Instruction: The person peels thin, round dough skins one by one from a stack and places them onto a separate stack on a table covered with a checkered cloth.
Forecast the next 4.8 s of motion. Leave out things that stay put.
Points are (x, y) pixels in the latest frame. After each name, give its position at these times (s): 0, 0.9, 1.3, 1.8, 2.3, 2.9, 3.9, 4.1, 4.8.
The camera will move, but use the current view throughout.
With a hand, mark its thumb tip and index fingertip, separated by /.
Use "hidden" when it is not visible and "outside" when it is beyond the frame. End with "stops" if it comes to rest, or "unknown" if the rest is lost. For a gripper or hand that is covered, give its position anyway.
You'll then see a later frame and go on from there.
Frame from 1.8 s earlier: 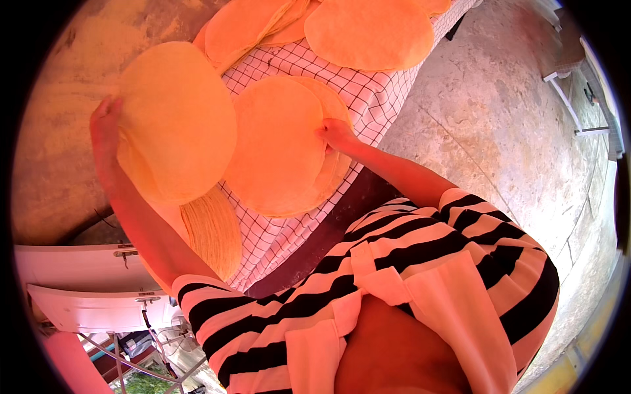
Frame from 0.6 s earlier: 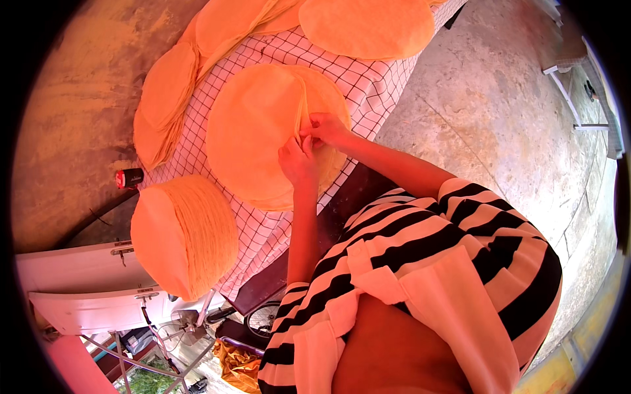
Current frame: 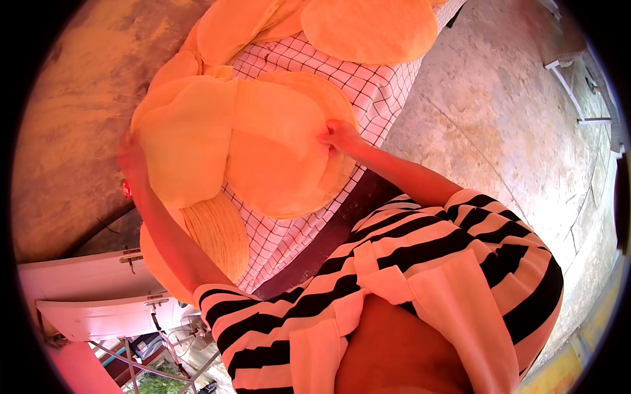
bunch of thin round dough skins: (185, 140) (270, 138) (260, 135) (181, 99) (274, 139) (278, 138) (278, 134) (280, 135) (206, 125)
left hand: (132, 134)/(128, 136) (317, 168)/(311, 158) (277, 147)/(272, 145) (196, 137)/(195, 123) (308, 165)/(305, 164) (308, 168)/(301, 159) (306, 167)/(308, 158) (308, 178)/(310, 166) (164, 130)/(156, 121)
right hand: (320, 139)/(328, 140) (320, 139)/(321, 140) (312, 135)/(315, 137) (348, 127)/(348, 126) (348, 143)/(350, 147) (323, 149)/(321, 150) (347, 140)/(351, 138) (340, 147)/(344, 150) (328, 147)/(326, 149)

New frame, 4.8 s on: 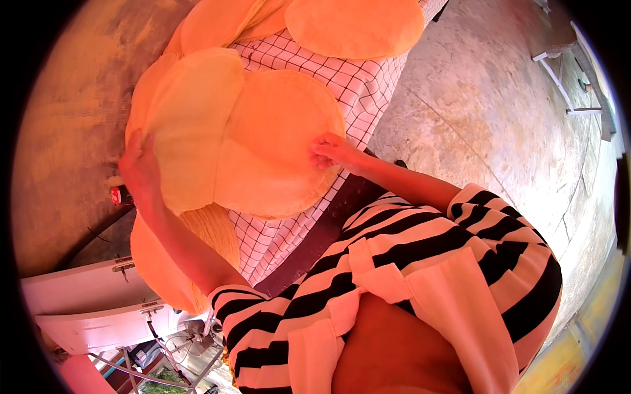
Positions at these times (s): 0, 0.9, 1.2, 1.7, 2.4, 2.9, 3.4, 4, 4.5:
bunch of thin round dough skins: (189, 130) (148, 102) (254, 139) (257, 135) (184, 95) (268, 146) (268, 147) (273, 147) (268, 143)
left hand: (148, 137)/(139, 129) (158, 166)/(164, 126) (294, 174)/(292, 154) (290, 164)/(282, 159) (195, 142)/(189, 130) (297, 173)/(293, 166) (304, 170)/(301, 161) (326, 169)/(314, 163) (301, 161)/(293, 161)
right hand: (314, 145)/(312, 148) (316, 133)/(321, 137) (310, 134)/(313, 138) (308, 128)/(308, 136) (337, 120)/(336, 116) (343, 128)/(350, 125) (336, 148)/(346, 151) (329, 152)/(332, 155) (331, 151)/(330, 152)

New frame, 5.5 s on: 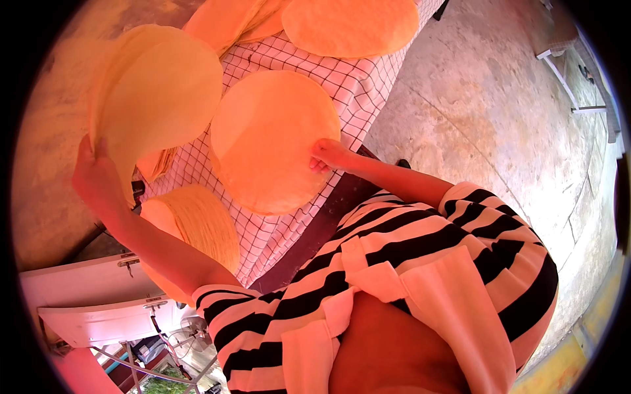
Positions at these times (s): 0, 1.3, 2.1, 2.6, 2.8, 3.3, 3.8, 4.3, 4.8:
bunch of thin round dough skins: (156, 91) (286, 171) (272, 151) (273, 142) stops
left hand: (101, 141)/(95, 131) (287, 235)/(284, 224) (238, 203)/(232, 196) (273, 200)/(273, 199) (278, 203)/(276, 203) (295, 199)/(287, 198) (292, 200)/(286, 198) (289, 193)/(282, 194) (288, 196)/(281, 195)
right hand: (311, 151)/(313, 161) (331, 134)/(335, 117) (202, 46)/(200, 47) (338, 118)/(344, 122) (335, 145)/(338, 149) (327, 153)/(328, 157) (322, 157)/(325, 158) (324, 167)/(329, 168) (331, 152)/(335, 159)

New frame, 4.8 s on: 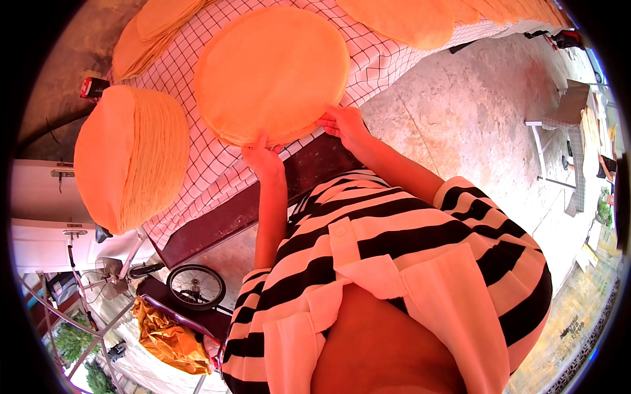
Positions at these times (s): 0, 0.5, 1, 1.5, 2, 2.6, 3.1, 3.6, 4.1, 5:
bunch of thin round dough skins: (271, 75) (271, 75) (272, 76) (273, 76) (271, 107) (272, 101) (280, 91) (298, 96) (298, 73) (289, 73)
left hand: (262, 132)/(254, 131) (258, 133)/(255, 131) (256, 130)/(253, 127) (261, 124)/(256, 122) (252, 161)/(237, 155) (230, 155)/(232, 149) (223, 135)/(213, 124) (255, 138)/(248, 132) (273, 121)/(255, 112) (263, 131)/(255, 130)
right hand: (326, 104)/(325, 112) (324, 96)/(329, 105) (320, 108)/(323, 109) (326, 102)/(323, 110) (333, 115)/(333, 115) (334, 84)/(334, 87) (354, 42)/(350, 36) (363, 93)/(363, 86) (360, 18)/(353, 7) (353, 56)/(354, 58)

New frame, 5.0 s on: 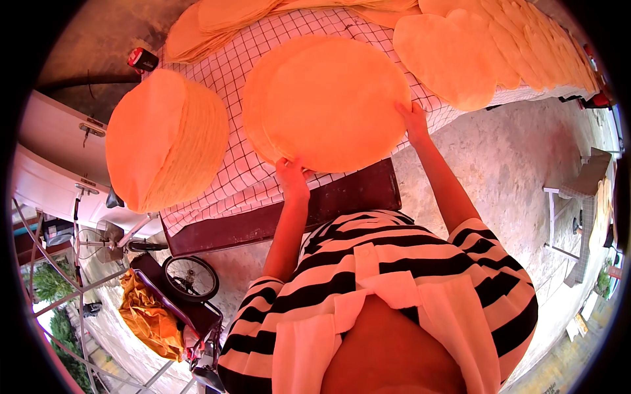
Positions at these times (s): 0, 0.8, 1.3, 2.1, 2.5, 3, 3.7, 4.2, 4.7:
bunch of thin round dough skins: (335, 106) (335, 105) (335, 105) (333, 105) (342, 115) (344, 115) (344, 114) (347, 114) (338, 116)
left hand: (299, 156)/(291, 152) (272, 123)/(267, 130) (269, 120)/(265, 126) (267, 116)/(254, 122) (278, 122)/(257, 124) (277, 129)/(271, 130) (280, 134)/(269, 132) (285, 144)/(278, 144) (280, 145)/(264, 140)
right hand: (397, 103)/(398, 105) (398, 100)/(402, 110) (398, 101)/(402, 110) (392, 105)/(395, 106) (399, 130)/(402, 131) (401, 112)/(411, 104) (407, 104)/(407, 111) (406, 104)/(413, 97) (405, 117)/(408, 111)

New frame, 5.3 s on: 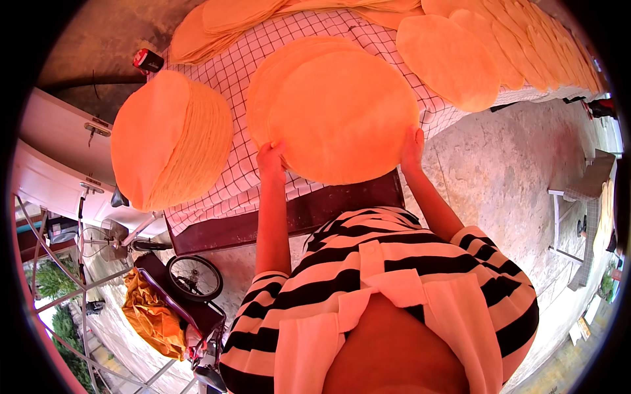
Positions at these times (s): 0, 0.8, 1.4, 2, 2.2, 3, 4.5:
left hand: (283, 140)/(281, 140) (272, 135)/(273, 134) (276, 126)/(274, 126) (273, 127)/(274, 136) (271, 128)/(272, 136) (304, 166)/(314, 168) (271, 130)/(268, 130)
right hand: (413, 126)/(407, 128) (399, 126)/(409, 119) (406, 110)/(411, 106) (402, 110)/(407, 118) (403, 108)/(407, 116) (397, 119)/(393, 119) (386, 131)/(385, 128)

